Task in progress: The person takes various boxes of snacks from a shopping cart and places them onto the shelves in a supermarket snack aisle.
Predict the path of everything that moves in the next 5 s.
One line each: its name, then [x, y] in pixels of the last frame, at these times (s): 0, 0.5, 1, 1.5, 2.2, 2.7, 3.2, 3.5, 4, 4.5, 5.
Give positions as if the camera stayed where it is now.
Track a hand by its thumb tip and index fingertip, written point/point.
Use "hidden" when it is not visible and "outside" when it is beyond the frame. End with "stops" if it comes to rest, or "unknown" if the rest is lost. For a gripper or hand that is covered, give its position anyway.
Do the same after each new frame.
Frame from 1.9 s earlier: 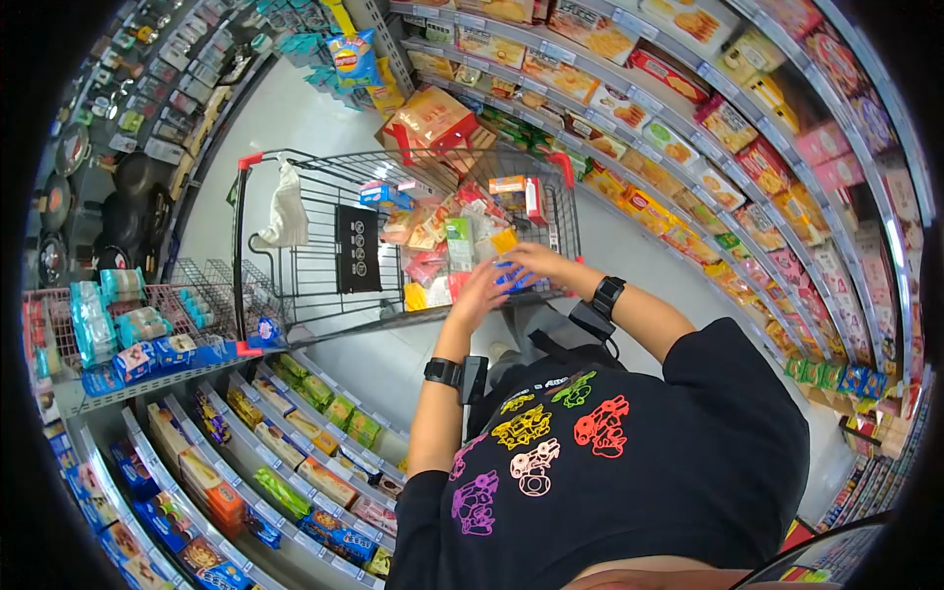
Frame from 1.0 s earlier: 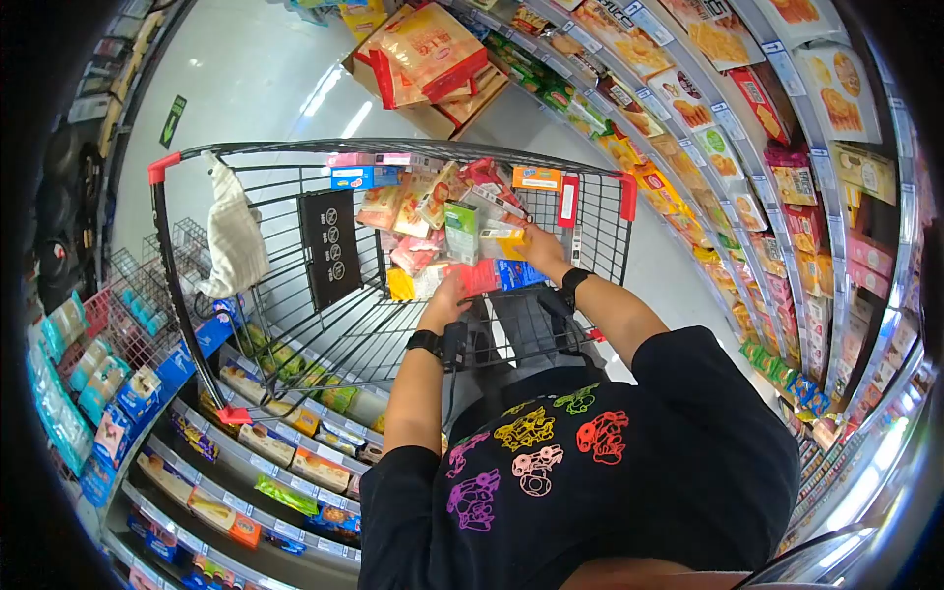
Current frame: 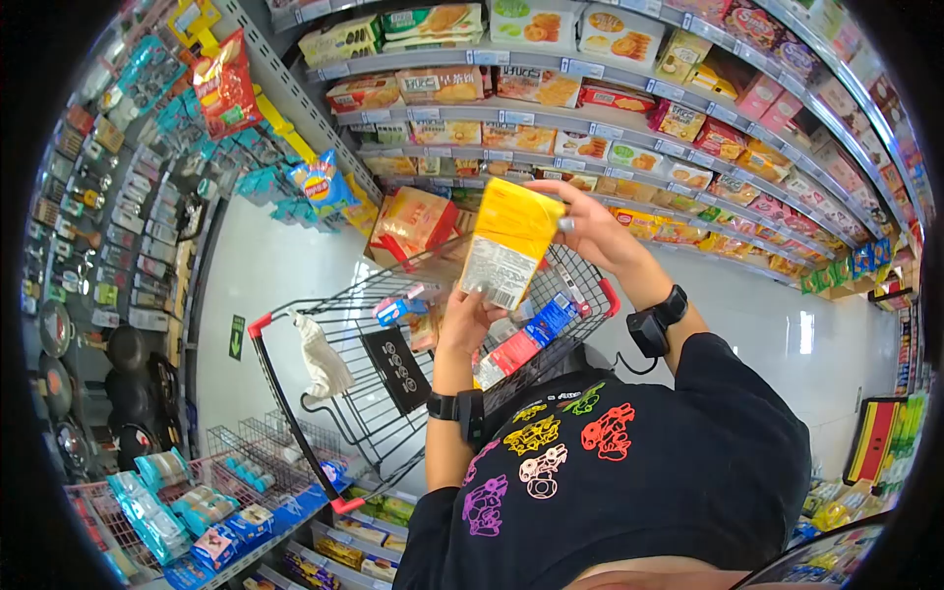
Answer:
yellow biscuit stick box: [510, 243] [538, 254] [557, 253] [545, 261] [549, 253] [553, 237] [630, 246] [704, 263] [827, 320] [836, 334] [829, 206]
left hand: [479, 284]/[485, 267] [511, 303]/[508, 264] [512, 327]/[539, 333] [504, 342]/[534, 334] [515, 342]/[542, 329] [519, 322]/[533, 302] [581, 279]/[578, 249] [667, 291]/[669, 254] [820, 309]/[814, 315] [825, 315]/[813, 323] [804, 184]/[796, 191]
right hand: [561, 223]/[530, 185] [552, 285]/[530, 237] [596, 229]/[568, 195] [592, 254]/[548, 215] [603, 232]/[510, 232] [598, 233]/[533, 224] [631, 256]/[629, 221] [703, 273]/[708, 242] [823, 333]/[828, 314] [833, 338]/[836, 332] [823, 214]/[825, 204]

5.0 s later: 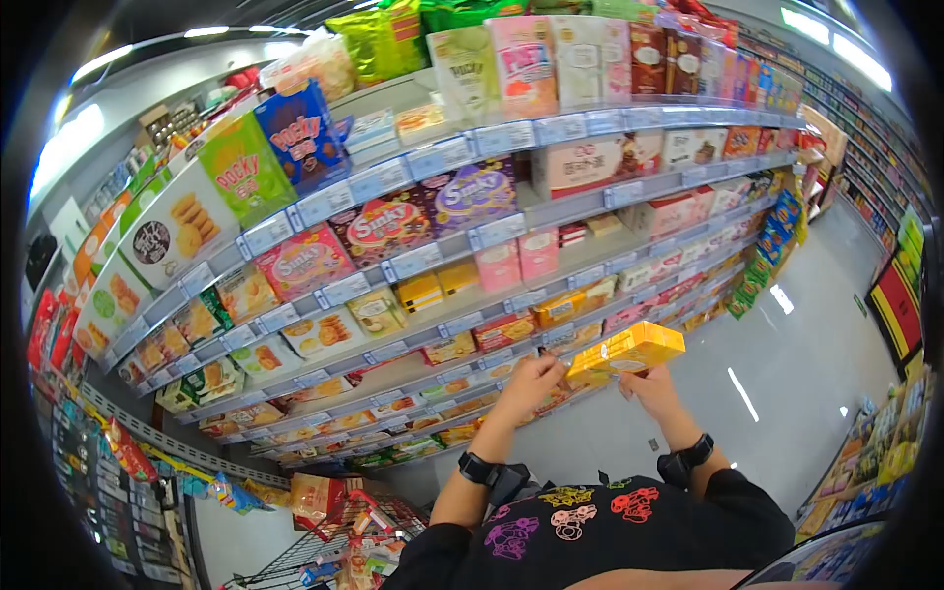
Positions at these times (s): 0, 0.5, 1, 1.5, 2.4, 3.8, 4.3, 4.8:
yellow biscuit stick box: [627, 354] [536, 297] [597, 275] [590, 250] [670, 284] [448, 303] [423, 289] [420, 292]
left hand: [565, 366]/[562, 379] [477, 315]/[478, 322] [533, 305]/[539, 318] [571, 321]/[582, 318] [662, 337]/[652, 334] [440, 323]/[417, 305] [436, 324]/[412, 307] [431, 325]/[408, 308]
right hand: [619, 375]/[621, 355] [527, 316]/[530, 290] [575, 297]/[574, 270] [594, 281]/[594, 254] [675, 306]/[668, 295] [467, 307]/[459, 291] [445, 296]/[446, 273] [447, 294]/[444, 271]

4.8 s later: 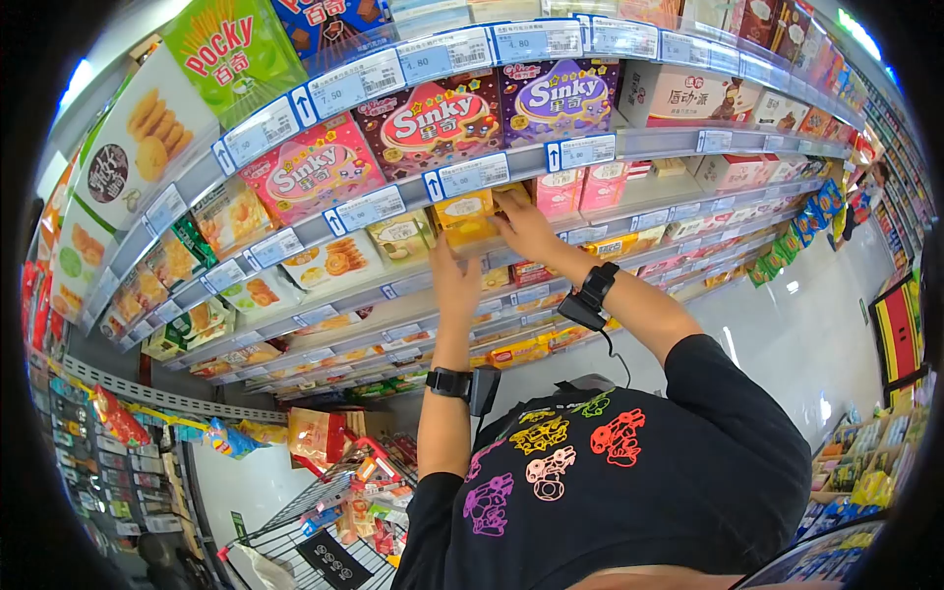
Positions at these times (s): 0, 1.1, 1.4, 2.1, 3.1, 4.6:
left hand: [473, 257]/[443, 233] [475, 268]/[441, 246] [467, 299]/[429, 281] outside unknown
right hand: [496, 220]/[494, 190] [485, 233]/[492, 218] [480, 230]/[488, 204] [548, 362]/[544, 358] [437, 569]/[436, 562] [412, 527]/[415, 521]

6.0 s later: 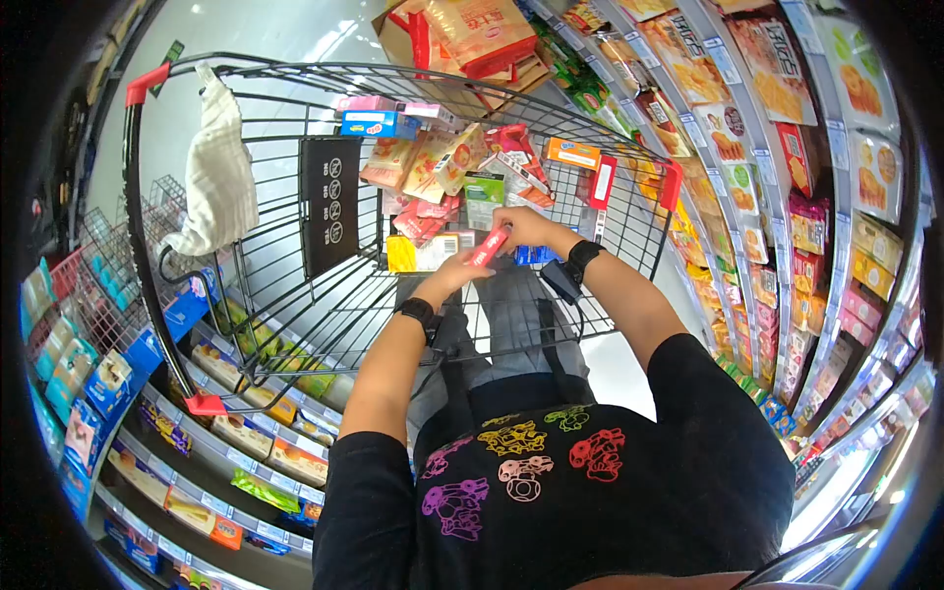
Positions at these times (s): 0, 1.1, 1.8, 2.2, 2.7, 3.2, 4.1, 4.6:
red Pocky box: [488, 246] [563, 376] [586, 487] outside hidden hidden [762, 528] [793, 452]
left hand: [493, 273]/[487, 254] [545, 334]/[596, 327] [544, 494]/[629, 424] unknown
right hand: [499, 251]/[498, 234] [611, 303]/[562, 297] [688, 459]/[597, 419] unknown

